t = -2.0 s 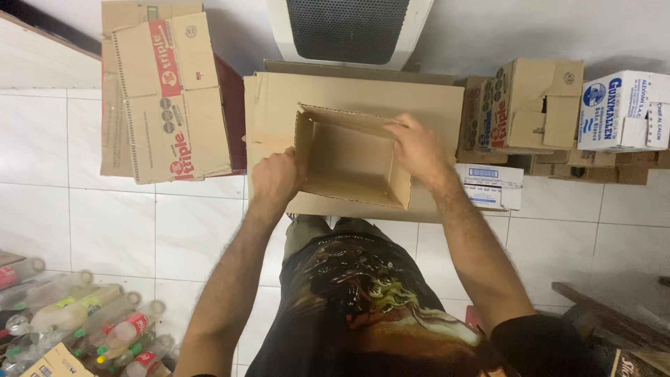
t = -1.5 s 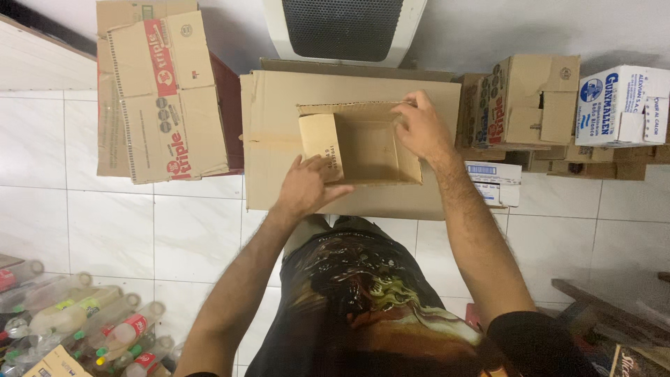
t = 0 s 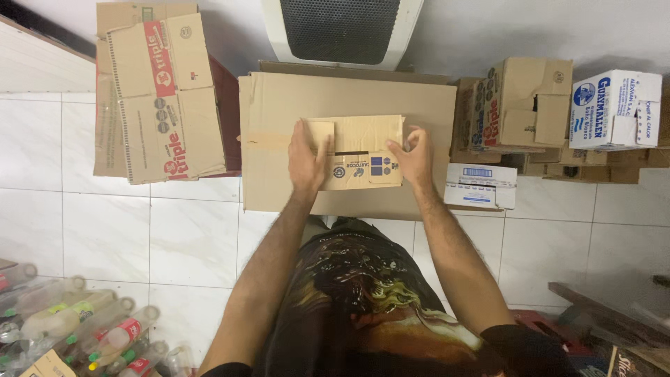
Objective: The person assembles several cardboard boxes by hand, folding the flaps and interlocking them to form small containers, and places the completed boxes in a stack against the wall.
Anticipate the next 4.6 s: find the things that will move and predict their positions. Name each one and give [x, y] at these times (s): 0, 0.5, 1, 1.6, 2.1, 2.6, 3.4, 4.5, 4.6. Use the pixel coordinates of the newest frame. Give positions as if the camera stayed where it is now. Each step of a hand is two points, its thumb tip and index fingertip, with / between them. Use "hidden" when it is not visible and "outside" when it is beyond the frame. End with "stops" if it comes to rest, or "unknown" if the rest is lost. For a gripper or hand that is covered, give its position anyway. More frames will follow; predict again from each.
small yellowish Meta cardboard box: [356, 152] [360, 124] [361, 154] [364, 164] [356, 162] [356, 163] [353, 165] [435, 211] [460, 212]
left hand: [328, 135]/[301, 119] [278, 137]/[300, 126] [310, 157]/[310, 152] [352, 194]/[336, 174] [340, 160]/[305, 146] [328, 158]/[307, 143] [331, 153]/[313, 136] [393, 218]/[374, 190] [416, 215]/[396, 188]
right hand: [389, 139]/[408, 138] [449, 132]/[432, 121] [419, 157]/[417, 166] [409, 158]/[411, 160] [409, 147]/[401, 155] [392, 145]/[392, 143] [390, 152]/[397, 159] [459, 237]/[461, 225] [474, 239]/[476, 227]

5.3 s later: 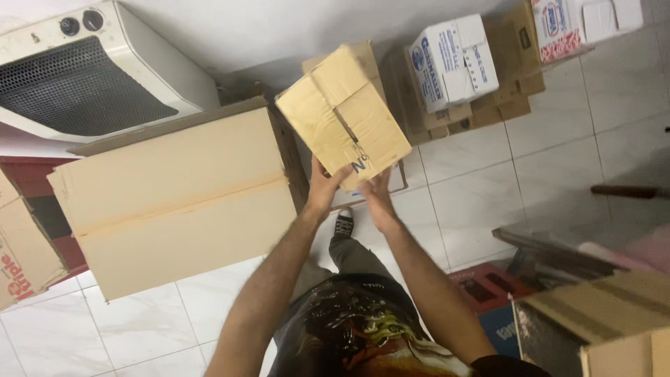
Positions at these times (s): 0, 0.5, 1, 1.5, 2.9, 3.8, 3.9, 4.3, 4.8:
small yellowish Meta cardboard box: [343, 117] [346, 83] [345, 87] [341, 87] [344, 93] stops
cardboard box with red Triple print: [23, 246] [23, 246] [23, 246] [23, 246] [23, 246] outside outside outside outside
left hand: [351, 163]/[318, 143] [346, 105]/[322, 98] [349, 120]/[322, 110] [344, 126]/[317, 115] [113, 333]/[101, 314] [65, 345]/[75, 336] [62, 344]/[74, 336] outside outside
right hand: [355, 175]/[389, 152] [376, 116]/[387, 105] [372, 119]/[387, 100] [376, 124]/[392, 100] [111, 316]/[101, 291] [51, 249]/[69, 227] [48, 252]/[67, 233] outside outside

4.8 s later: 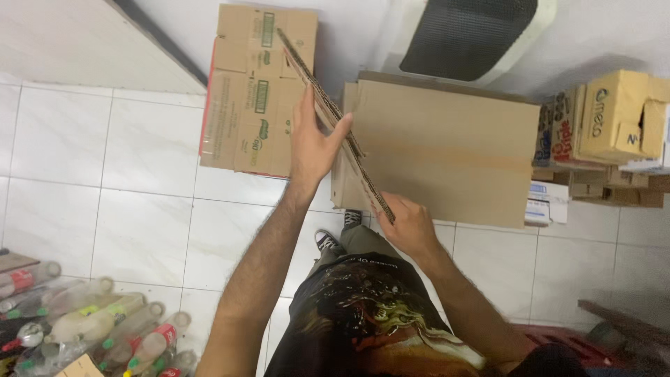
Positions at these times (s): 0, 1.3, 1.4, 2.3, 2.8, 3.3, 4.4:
cardboard box with red Triple print: [337, 128] [458, 166] [464, 166] [458, 158] [446, 161] [447, 159] [483, 150]
left hand: [351, 115]/[309, 85] [430, 164]/[427, 168] [426, 168]/[419, 168] [457, 159]/[440, 131] [442, 159]/[416, 131] [416, 154]/[407, 136] [428, 155]/[426, 146]
right hand: [382, 209]/[379, 196] [496, 151]/[487, 146] [513, 141]/[508, 135] [523, 112]/[523, 104] [499, 139]/[499, 130] [501, 144]/[507, 131] [593, 155]/[568, 140]

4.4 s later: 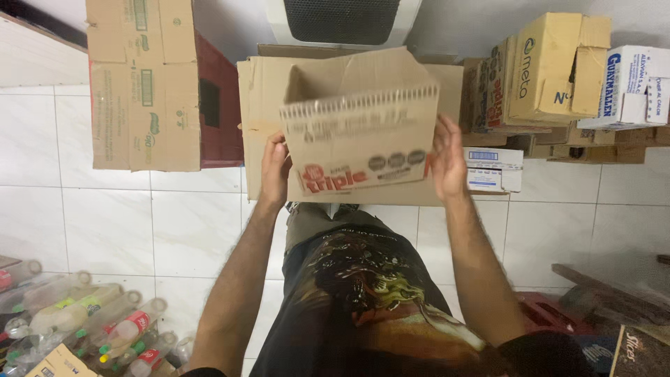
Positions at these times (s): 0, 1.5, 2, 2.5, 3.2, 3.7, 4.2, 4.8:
cardboard box with red Triple print: [359, 131] [351, 154] [353, 158] [362, 172] [491, 221] [619, 206] outside outside
left hand: [281, 146]/[289, 133] [326, 140]/[305, 130] [348, 165]/[319, 135] [344, 190]/[320, 166] [455, 219]/[427, 195] [641, 262]/[588, 219] outside/[661, 161] outside
right hand: [459, 132]/[442, 114] [402, 109]/[382, 121] [385, 146]/[406, 153] [394, 203]/[406, 193] [518, 281]/[521, 265] [616, 267]/[616, 251] outside outside

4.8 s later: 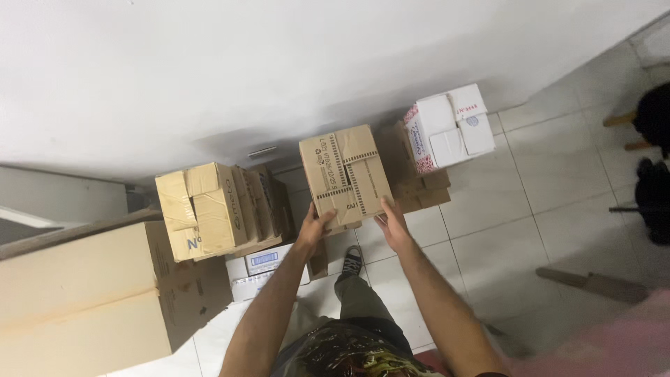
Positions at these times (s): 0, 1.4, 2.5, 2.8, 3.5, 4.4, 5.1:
left hand: [341, 206]/[317, 202] [320, 231]/[298, 220] outside outside outside outside outside
right hand: [380, 194]/[385, 194] [345, 219]/[352, 195] outside outside outside outside outside

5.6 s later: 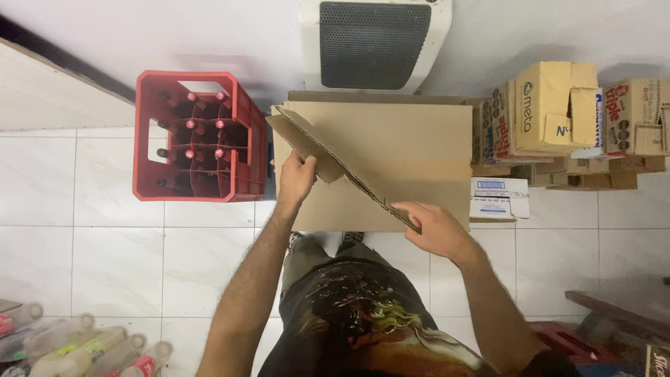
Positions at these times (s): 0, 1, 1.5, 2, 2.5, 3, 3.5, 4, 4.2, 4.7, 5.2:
brown cardboard box with green print: [343, 170] [389, 171] [389, 170] [376, 177] [377, 176] [379, 178] [377, 179] [370, 181] [375, 175] [381, 185] [379, 174]
left hand: [311, 160]/[312, 158] [329, 199]/[311, 162] [384, 235]/[361, 211] [355, 175]/[313, 145] [336, 164]/[312, 150] [333, 160]/[310, 149] [323, 166]/[300, 154] [337, 172]/[303, 158] [337, 167]/[299, 150] [343, 192]/[334, 176] [356, 202]/[341, 205]
right hand: [411, 227]/[395, 205] [425, 125]/[420, 115] [426, 124]/[425, 114] [424, 133]/[429, 125] [422, 153]/[426, 137] [417, 156]/[424, 136] [416, 159]/[445, 137] [406, 162]/[424, 156] [424, 157]/[444, 158] [452, 179]/[445, 168] [432, 187]/[445, 179]

